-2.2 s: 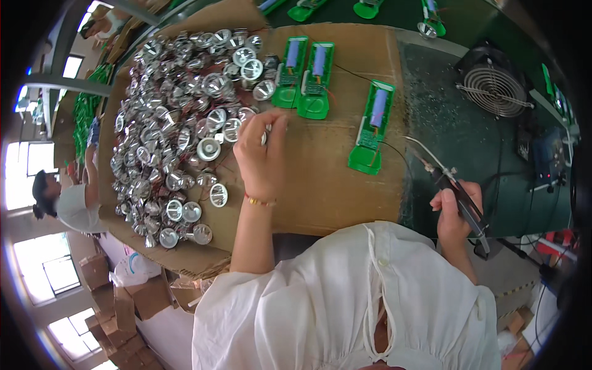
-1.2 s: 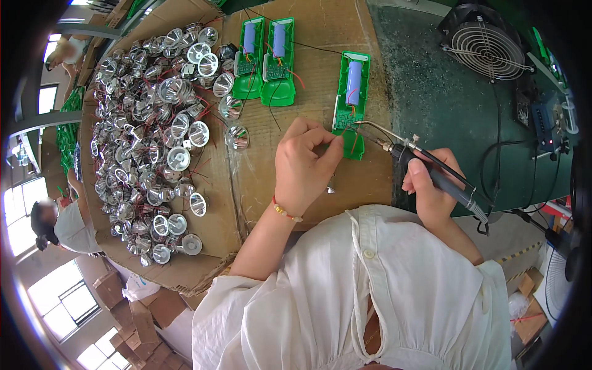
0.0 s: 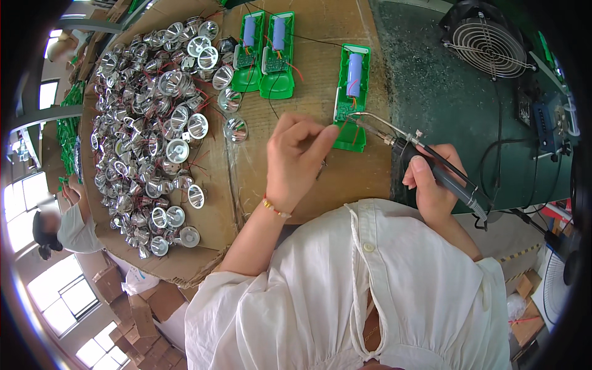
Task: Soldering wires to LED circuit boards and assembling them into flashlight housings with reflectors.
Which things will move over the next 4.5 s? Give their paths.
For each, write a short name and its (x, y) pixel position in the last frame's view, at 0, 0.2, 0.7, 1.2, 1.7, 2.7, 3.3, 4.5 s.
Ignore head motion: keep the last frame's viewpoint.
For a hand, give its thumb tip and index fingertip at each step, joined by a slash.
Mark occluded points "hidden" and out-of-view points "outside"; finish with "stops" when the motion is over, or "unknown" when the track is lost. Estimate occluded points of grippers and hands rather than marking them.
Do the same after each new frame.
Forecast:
soldering iron with solder feeder: (433, 169) (432, 163) (431, 154) (435, 155) (430, 156) (457, 158) (459, 155) (445, 149)
green flashlight housing with battery: (352, 97) (352, 97) (352, 97) (352, 97) (352, 97) (352, 97) (349, 81) (356, 84)
silver LED reflector with wires: (321, 167) (322, 168) (324, 168) (324, 167) (324, 167) (313, 167) (313, 167) (332, 155)
left hand: (332, 131)/(326, 133) (340, 125)/(330, 129) (342, 126)/(332, 134) (343, 125)/(331, 133) (343, 123)/(329, 133) (320, 125)/(319, 125) (340, 124)/(332, 126) (345, 109)/(335, 117)
right hand: (416, 156)/(421, 150) (413, 150)/(418, 145) (413, 140)/(413, 140) (421, 140)/(422, 139) (413, 141)/(414, 140) (446, 144)/(447, 141) (448, 142)/(448, 139) (427, 134)/(432, 128)

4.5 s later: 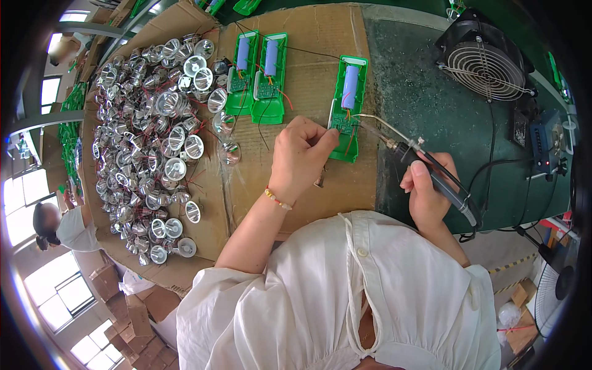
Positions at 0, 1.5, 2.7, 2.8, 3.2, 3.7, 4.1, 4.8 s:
soldering iron with solder feeder: (430, 176) (429, 166) (443, 188) (441, 188) (429, 178) (411, 173) (412, 170) (395, 165)
green flashlight housing with battery: hidden (326, 23) (307, 108) stops
silver LED reflector with wires: hidden hidden (252, 179) (256, 180) (273, 183) (297, 187) (297, 187) hidden
left hand: (334, 133)/(325, 140) (297, 50)/(291, 55) (260, 163)/(252, 151) (264, 151)/(259, 141) (250, 149)/(251, 142) (302, 150)/(288, 129) (313, 154)/(297, 156) (292, 138)/(290, 140)
right hand: (414, 161)/(419, 154) (417, 151)/(417, 150) (432, 170)/(433, 166) (430, 173)/(431, 167) (419, 166)/(419, 160) (391, 162)/(397, 157) (392, 161)/(395, 154) (370, 159)/(378, 151)

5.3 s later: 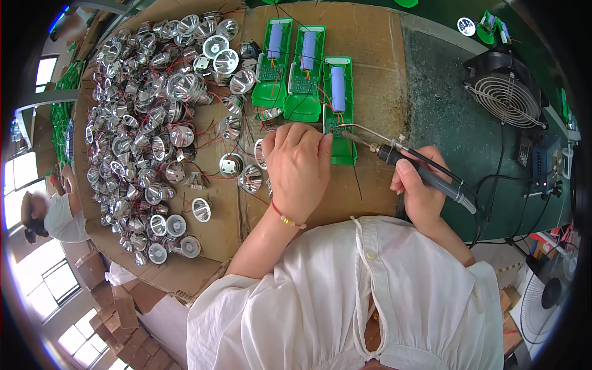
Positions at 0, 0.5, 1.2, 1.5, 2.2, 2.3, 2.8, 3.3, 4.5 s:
soldering iron with solder feeder: (419, 172) (419, 172) (428, 174) (426, 180) (432, 178) (434, 177) (445, 190) (456, 188) (460, 182)
green flashlight housing with battery: (339, 109) (339, 109) (339, 109) (339, 109) (339, 109) (339, 109) (339, 109) (359, 103) hidden
silver LED reflector with wires: hidden hidden hidden hidden (335, 181) (335, 181) (353, 176) (373, 171) (429, 0)
right hand: (401, 160)/(405, 156) (405, 158)/(406, 156) (413, 161)/(416, 157) (407, 169)/(412, 164) (415, 165)/(418, 161) (417, 166)/(420, 162) (433, 173)/(433, 169) (448, 175)/(451, 171) (450, 169)/(451, 166)

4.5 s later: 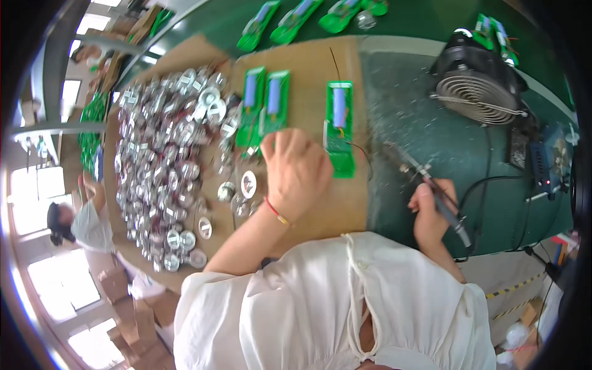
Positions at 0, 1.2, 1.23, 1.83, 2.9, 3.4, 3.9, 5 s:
soldering iron with solder feeder: (435, 197) (407, 217) (408, 217) (406, 211) (408, 211) (421, 212) (426, 216) (417, 216)
silver LED reflector with wires: (249, 184) (316, 199) (320, 200) (329, 211) stops
left hand: (326, 152)/(318, 150) (308, 181)/(307, 177) (314, 180)/(313, 175) (326, 178)/(321, 182) (328, 177)/(322, 180) (329, 177)/(322, 183) (326, 193)/(319, 185) (334, 185)/(328, 185)
right hand: (422, 184)/(425, 181) (390, 210)/(400, 201) (389, 208)/(399, 200) (384, 202)/(394, 195) (390, 200)/(397, 195) (404, 199)/(409, 196) (411, 202)/(416, 198) (402, 205)/(409, 200)

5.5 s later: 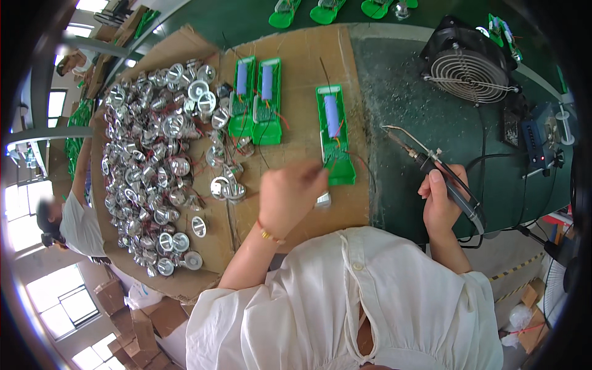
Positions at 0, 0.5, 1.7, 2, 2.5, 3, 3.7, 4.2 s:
soldering iron with solder feeder: (446, 183) (437, 176) (448, 173) (442, 188) (418, 211) (416, 208) (419, 205) (407, 199)
green flashlight housing with battery: (334, 134) (237, 7) (287, 7) stops
silver LED reflector with wires: (322, 198) (230, 43) (232, 48) stops
silver LED reflector with wires: (244, 147) (244, 147) (244, 147) (244, 147) (320, 202) (325, 201) (330, 200) (330, 201)
left hand: (326, 172)/(322, 170) (227, 23)/(228, 28) (268, 177)/(254, 178) (237, 144)/(229, 140) (320, 177)/(318, 180) (330, 172)/(327, 176) stops
right hand: (432, 168)/(435, 166) (421, 165)/(428, 165) (438, 159)/(440, 156) (428, 174)/(431, 168) (397, 201)/(405, 191) (396, 198)/(404, 191) (400, 193)/(406, 188) (391, 188)/(397, 186)

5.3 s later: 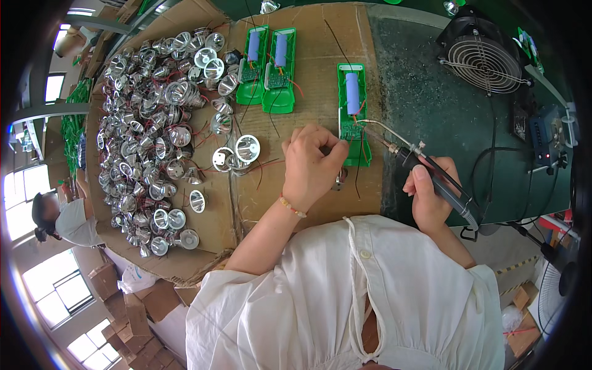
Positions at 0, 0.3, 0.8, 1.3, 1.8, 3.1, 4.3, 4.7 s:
soldering iron with solder feeder: (435, 180) (444, 176) (461, 161) (452, 170) (456, 168) (462, 165) (431, 190) (439, 187)
green flashlight housing with battery: (353, 115) (352, 115) (352, 100) outside outside hidden hidden hidden
silver LED reflector with wires: (339, 179) (339, 179) (341, 173) (264, 2) (270, 2) (270, 2) hidden hidden
green flashlight housing: hidden hidden outside outside outside (319, 22) stops
silver LED reflector with wires: (239, 165) (239, 165) (239, 165) hidden hidden hidden (334, 163) (332, 162)
left hand: (341, 144)/(336, 152) (339, 144)/(335, 151) (338, 132)/(337, 133) outside outside (259, 175)/(257, 167) (349, 151)/(342, 157) (349, 151)/(341, 158)
right hand: (417, 166)/(422, 160) (430, 162)/(433, 157) (452, 143)/(452, 142) (433, 155)/(441, 154) (435, 150)/(442, 149) (456, 150)/(455, 148) (411, 179)/(418, 174) (420, 173)/(425, 170)

